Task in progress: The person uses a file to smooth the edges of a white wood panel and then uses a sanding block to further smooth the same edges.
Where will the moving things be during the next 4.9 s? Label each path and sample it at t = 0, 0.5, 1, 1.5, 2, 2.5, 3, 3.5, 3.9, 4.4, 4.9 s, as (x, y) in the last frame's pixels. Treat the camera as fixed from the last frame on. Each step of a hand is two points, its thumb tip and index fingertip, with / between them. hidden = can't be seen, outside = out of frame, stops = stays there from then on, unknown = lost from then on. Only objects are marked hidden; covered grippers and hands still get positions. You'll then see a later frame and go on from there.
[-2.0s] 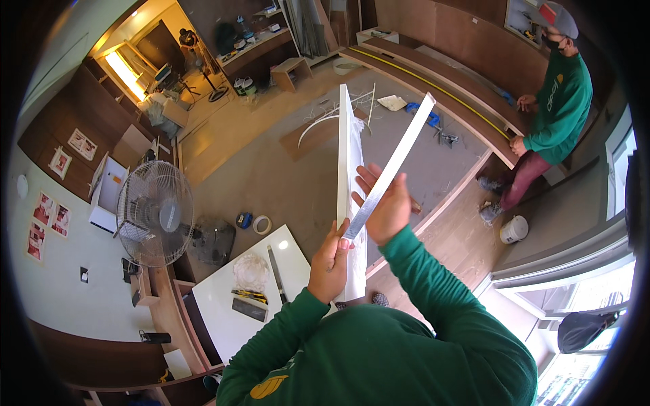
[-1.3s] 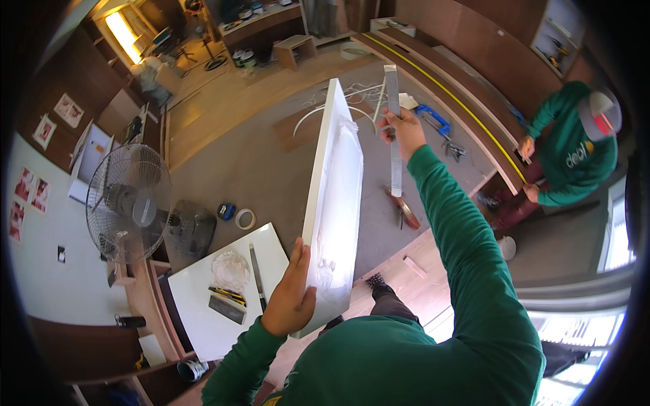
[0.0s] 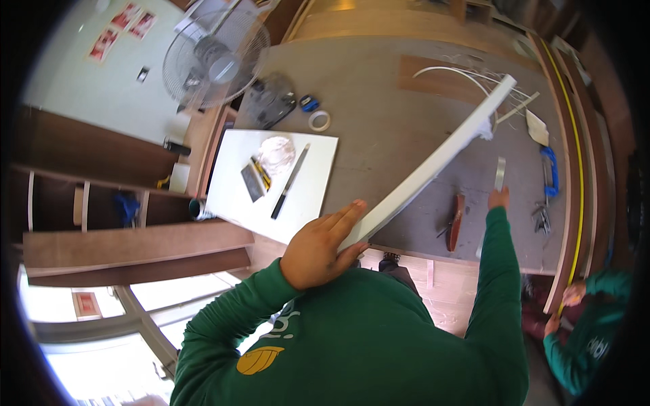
white wood panel: (427, 171) (398, 175) (341, 212) (350, 205) (375, 174) (405, 177) (414, 169) (421, 176) (422, 176) (428, 173) (428, 178)
flat silver metal file: (498, 188) (483, 214) stops
wooden sanding block with dark sandpaper: (253, 181) (253, 181) (245, 179) (240, 183) (325, 136) (426, 109) (478, 143) (477, 100) (482, 153) (492, 167) (476, 159)
left hand: (367, 245)/(369, 198) (343, 255)/(344, 217) (261, 182)/(248, 180) (253, 187)/(239, 191) (328, 182)/(303, 131) (350, 208)/(360, 166) (391, 165)/(396, 130) (403, 187)/(409, 135) (401, 188)/(408, 140) (405, 187)/(413, 140) (414, 183)/(421, 143)
right hand: (506, 189)/(512, 188) (487, 169)/(495, 160) (323, 182)/(331, 155) (325, 183)/(337, 153) (320, 133)/(327, 126) (463, 89)/(422, 84) (486, 122)/(492, 112) (465, 107)/(485, 90) (479, 149)/(486, 123) (511, 155)/(499, 130) (461, 153)/(493, 127)

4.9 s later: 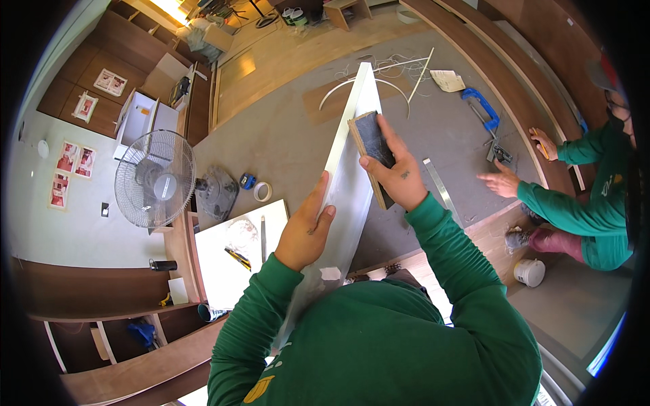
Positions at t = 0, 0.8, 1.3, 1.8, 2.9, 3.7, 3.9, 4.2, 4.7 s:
white wood panel: (343, 198) (342, 198) (343, 204) (345, 187) (341, 178) (351, 170) (347, 178) (352, 174) (353, 188)
wooden sanding block with dark sandpaper: (375, 157) (382, 138) (353, 160) (364, 103) (366, 126) (378, 76) (361, 156) (371, 100) (378, 82)
left hand: (332, 209)/(324, 173) (332, 207)/(320, 175) (331, 222)/(320, 174) (331, 224)/(321, 175) (327, 225)/(316, 175) (339, 226)/(329, 174) (338, 227)/(329, 177) (341, 227)/(333, 178) (339, 230)/(339, 187)
right hand: (363, 160)/(382, 119) (377, 115)/(380, 91) (349, 169)/(346, 136) (366, 113)/(362, 86) (367, 128)/(354, 101) (381, 93)/(368, 68) (368, 158)/(346, 132) (381, 116)/(368, 89) (380, 97)/(379, 70)

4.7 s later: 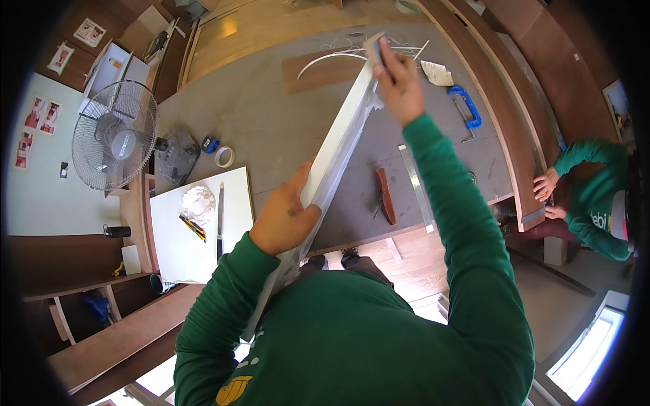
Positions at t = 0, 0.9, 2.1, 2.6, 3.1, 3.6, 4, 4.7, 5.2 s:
white wood panel: (333, 162) (330, 164) (319, 183) (330, 165) (330, 161) (330, 167) (333, 165) (329, 162) (331, 169)
wooden sanding block with dark sandpaper: (379, 56) (379, 66) (351, 100) (400, 35) (391, 41) (388, 37) (396, 36) (422, 42) (410, 75)
left hand: (313, 207)/(317, 159) (304, 209)/(318, 159) (286, 283)/(283, 230) (287, 284)/(285, 231) (289, 286)/(287, 232) (295, 288)/(292, 235) (298, 287)/(293, 234) (294, 286)/(290, 235) (291, 288)/(289, 238)
right hand: (377, 72)/(383, 45) (370, 82)/(375, 54) (358, 132)/(337, 97) (395, 46)/(390, 24) (388, 58)/(378, 35) (388, 52)/(382, 29) (392, 46)/(387, 23) (415, 25)/(417, 12) (407, 33)/(411, 32)

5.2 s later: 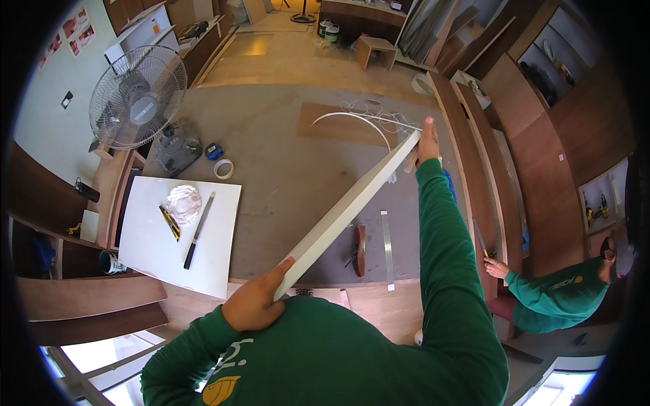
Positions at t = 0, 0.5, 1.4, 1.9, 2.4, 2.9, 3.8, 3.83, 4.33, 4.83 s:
white wood panel: (343, 211) (341, 215) (320, 221) (294, 226) (272, 249) (271, 249) stops
wooden sanding block with dark sandpaper: (415, 154) (394, 185) (381, 174) (352, 182) (334, 212) (283, 264) (256, 298) (243, 305) (263, 296) (240, 333)
left hand: (278, 303)/(290, 258) (274, 300)/(288, 254) (266, 287)/(271, 249) (250, 274)/(267, 247) (221, 310)/(235, 268) (232, 314)/(238, 279) (238, 311)/(239, 277) (238, 310)/(239, 277) (243, 313)/(242, 278) (246, 312)/(245, 281)
right hand: (426, 120)/(428, 119) (383, 161)/(417, 156) (370, 182)/(392, 161) (334, 196)/(356, 169) (328, 213)/(347, 186) (276, 281)/(285, 253) (248, 318)/(250, 293) (241, 325)/(237, 302) (258, 316)/(263, 290) (242, 352)/(231, 327)

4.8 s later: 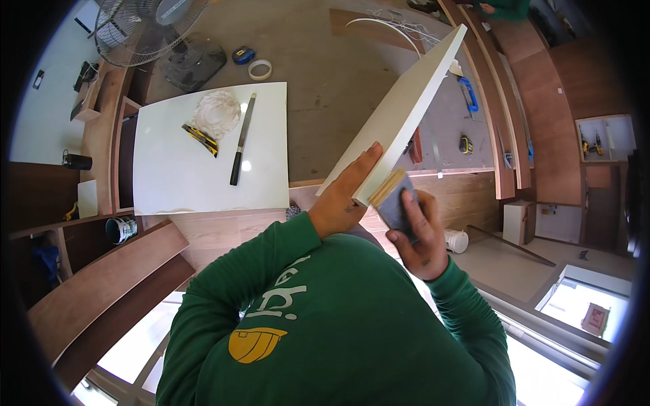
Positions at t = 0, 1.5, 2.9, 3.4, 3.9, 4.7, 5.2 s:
white wood panel: (399, 112) (400, 107) (391, 121) (386, 122) (385, 114) (389, 111) (391, 124)
wooden sanding block with dark sandpaper: (396, 205) (383, 185) (412, 129) (410, 128) (415, 138) (432, 215) (429, 234)
left hand: (366, 192)/(378, 148) (364, 200)/(376, 158) (363, 205)/(384, 186) (342, 221)/(357, 206) (373, 194)/(380, 149) (366, 188)/(373, 145) (376, 189)/(387, 145)
right hand: (388, 235)/(399, 194) (381, 202)/(387, 154) (406, 136)/(416, 105) (403, 135)/(414, 104) (407, 155)/(421, 111) (468, 194)/(416, 188) (429, 231)/(446, 188)

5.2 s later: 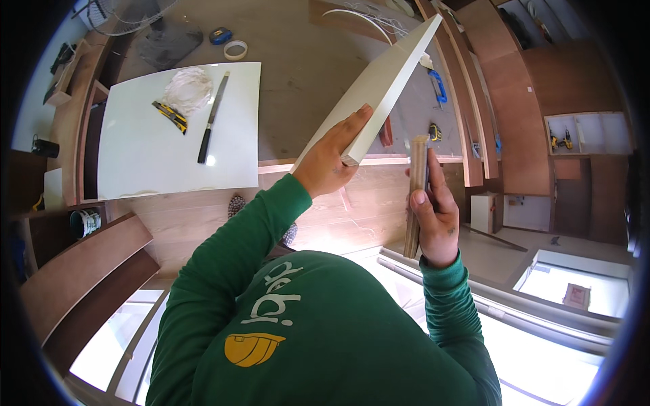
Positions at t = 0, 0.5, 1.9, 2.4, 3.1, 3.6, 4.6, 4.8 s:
white wood panel: (374, 91) (354, 102) (352, 98) (356, 99) (355, 96) (362, 98) (371, 91) (368, 86)
wooden sanding block with dark sandpaper: (416, 196) (393, 184) (382, 148) (381, 181) (377, 158) (380, 184) (388, 129) (385, 133)
left hand: (356, 158)/(370, 109) (365, 171)/(377, 113) (365, 159)/(374, 123) (365, 169)/(380, 118) (358, 167)/(369, 111) (364, 169)/(378, 118) (351, 157)/(368, 112) (349, 161)/(363, 110)
right hand: (417, 191)/(430, 151) (385, 192)/(393, 155) (377, 143)/(382, 110) (378, 177)/(384, 139) (373, 168)/(378, 129) (375, 182)/(381, 144) (384, 124)/(391, 97) (378, 139)/(385, 107)

